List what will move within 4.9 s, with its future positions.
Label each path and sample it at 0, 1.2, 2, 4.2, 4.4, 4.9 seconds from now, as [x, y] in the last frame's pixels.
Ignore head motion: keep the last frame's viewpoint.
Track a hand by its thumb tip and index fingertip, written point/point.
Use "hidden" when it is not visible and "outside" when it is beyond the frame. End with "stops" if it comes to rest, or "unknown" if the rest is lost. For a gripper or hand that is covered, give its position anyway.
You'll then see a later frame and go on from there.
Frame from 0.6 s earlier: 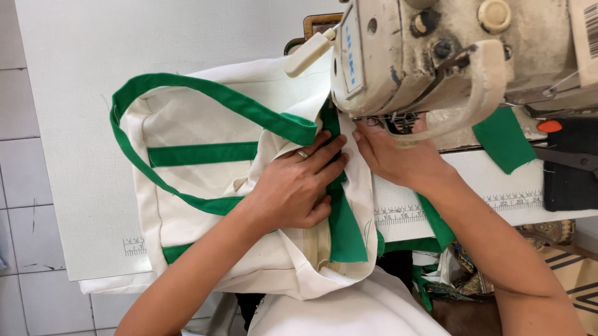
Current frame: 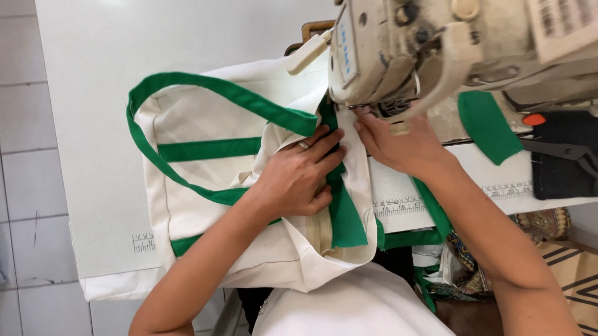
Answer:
black scissors: [568, 152] [568, 152] [568, 152] hidden [448, 235] [429, 221]
long green fabric strip: [340, 196] [340, 195] [334, 175] [336, 170] [339, 172] [340, 178]
left hand: [327, 190]/[344, 151] [328, 195]/[342, 175] [328, 224]/[330, 217] [335, 225]/[330, 231] [336, 226]/[334, 234] [356, 257]/[353, 265]
right hand: [359, 119]/[361, 109] [377, 223]/[375, 218] [363, 206]/[359, 214] [528, 198]/[528, 217] [439, 244]/[447, 235] [376, 257]/[391, 237]

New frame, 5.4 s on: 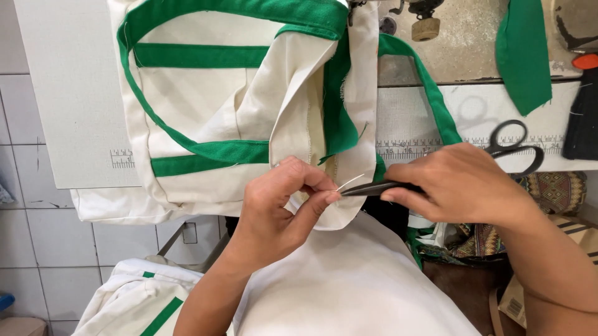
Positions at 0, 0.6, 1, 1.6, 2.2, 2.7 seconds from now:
black scissors: [448, 171] [418, 161] [573, 127] outside stops
long green fabric strip: [337, 105] [337, 105] [337, 105] [338, 82] [330, 111] [329, 119]
thin white fabric sliver: [348, 183] [341, 187] [92, 255] hidden hidden hidden
left hand: [335, 193]/[329, 195] [334, 200]/[329, 200] [158, 253]/[141, 242] [345, 130]/[330, 123] [336, 168]/[328, 166] [351, 190]/[332, 160]
right hand: [385, 194]/[401, 187] [351, 181]/[366, 169] [550, 130]/[546, 113] [384, 166]/[357, 161] [374, 151]/[360, 151] [368, 109]/[347, 109]

